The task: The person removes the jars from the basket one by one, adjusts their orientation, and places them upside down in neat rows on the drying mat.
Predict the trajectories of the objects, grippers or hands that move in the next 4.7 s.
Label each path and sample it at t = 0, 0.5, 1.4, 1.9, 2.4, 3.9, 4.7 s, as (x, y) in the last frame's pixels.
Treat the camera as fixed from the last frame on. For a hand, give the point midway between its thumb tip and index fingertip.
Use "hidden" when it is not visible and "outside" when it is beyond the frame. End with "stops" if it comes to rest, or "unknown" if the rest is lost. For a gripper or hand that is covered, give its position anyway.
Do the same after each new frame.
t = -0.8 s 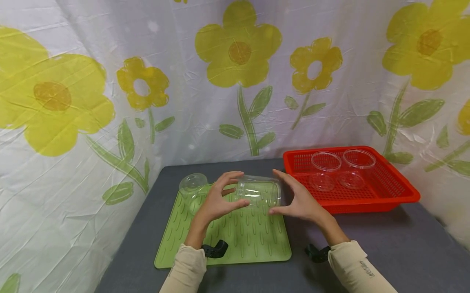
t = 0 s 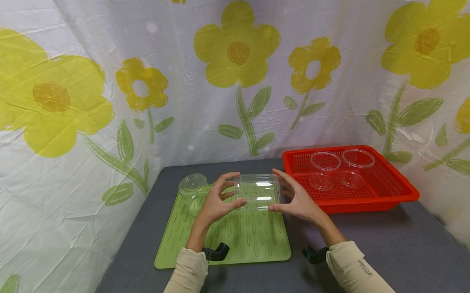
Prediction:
clear plastic jar: (258, 191) (257, 190) (262, 194) (259, 193) (254, 188) (243, 193) (231, 191)
left hand: (238, 187) (239, 187) (254, 196) (252, 194) (244, 190) (189, 209) (181, 219)
right hand: (265, 187) (265, 185) (259, 191) (257, 189) (260, 181) (241, 182) (228, 182)

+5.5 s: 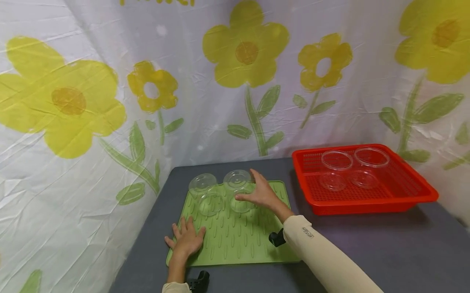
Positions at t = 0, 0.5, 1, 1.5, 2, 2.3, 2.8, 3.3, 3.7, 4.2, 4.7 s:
clear plastic jar: (335, 171) (335, 171) (335, 171) (335, 171) (335, 171) (335, 171) (335, 171) (334, 170) (332, 171) (330, 168) (329, 162)
right hand: (239, 181) (258, 164) (298, 151) (317, 148) (328, 146) (329, 149) (328, 155) (330, 161) (328, 161) (326, 157) (327, 151)

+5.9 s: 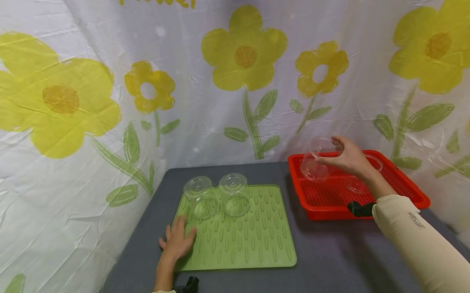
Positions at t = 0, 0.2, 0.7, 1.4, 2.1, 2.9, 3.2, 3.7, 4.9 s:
clear plastic jar: (318, 159) (313, 158) (293, 166) (269, 187) (262, 193) (254, 188) (256, 188) (257, 189) (267, 207)
left hand: (187, 220) (184, 210) (202, 186) (251, 187) (254, 190) (243, 186) (243, 186) (242, 187) (256, 199)
right hand: (318, 147) (312, 148) (289, 156) (261, 179) (255, 184) (260, 187) (259, 188) (260, 188) (263, 207)

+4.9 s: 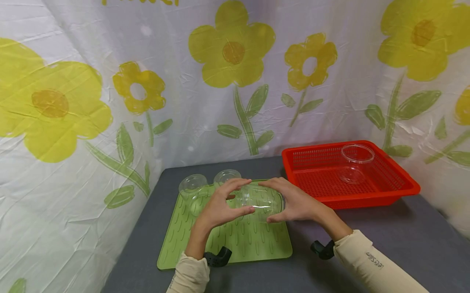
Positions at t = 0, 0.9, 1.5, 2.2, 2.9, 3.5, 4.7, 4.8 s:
left hand: (249, 194) (242, 197) (233, 196) (232, 194) (251, 199) (256, 201) (246, 197) (246, 196)
right hand: (257, 201) (262, 194) (266, 187) (264, 186) (260, 192) (256, 197) (258, 188) (257, 189)

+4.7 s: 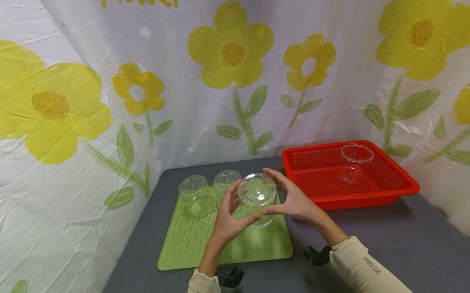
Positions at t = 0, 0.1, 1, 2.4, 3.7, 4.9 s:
clear plastic jar: (258, 198) (258, 198) (261, 191) stops
left hand: (246, 197) (245, 197) (207, 202) (182, 227) stops
right hand: (257, 188) (256, 190) (259, 180) (260, 177) (262, 170) (335, 144)

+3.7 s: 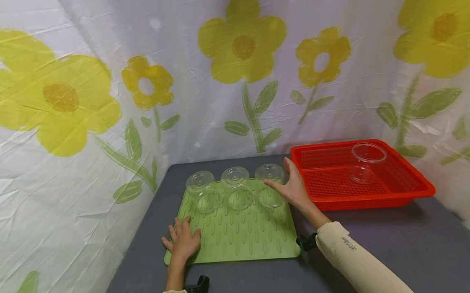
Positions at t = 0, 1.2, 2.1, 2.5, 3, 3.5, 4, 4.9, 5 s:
clear plastic jar: (365, 164) (365, 164) (365, 164) (365, 164) (364, 163) (364, 164) (363, 164) (351, 155) (348, 154)
right hand: (271, 168) (347, 143) (369, 145) (368, 150) (370, 153) (369, 152) (366, 151) (354, 143) (351, 141)

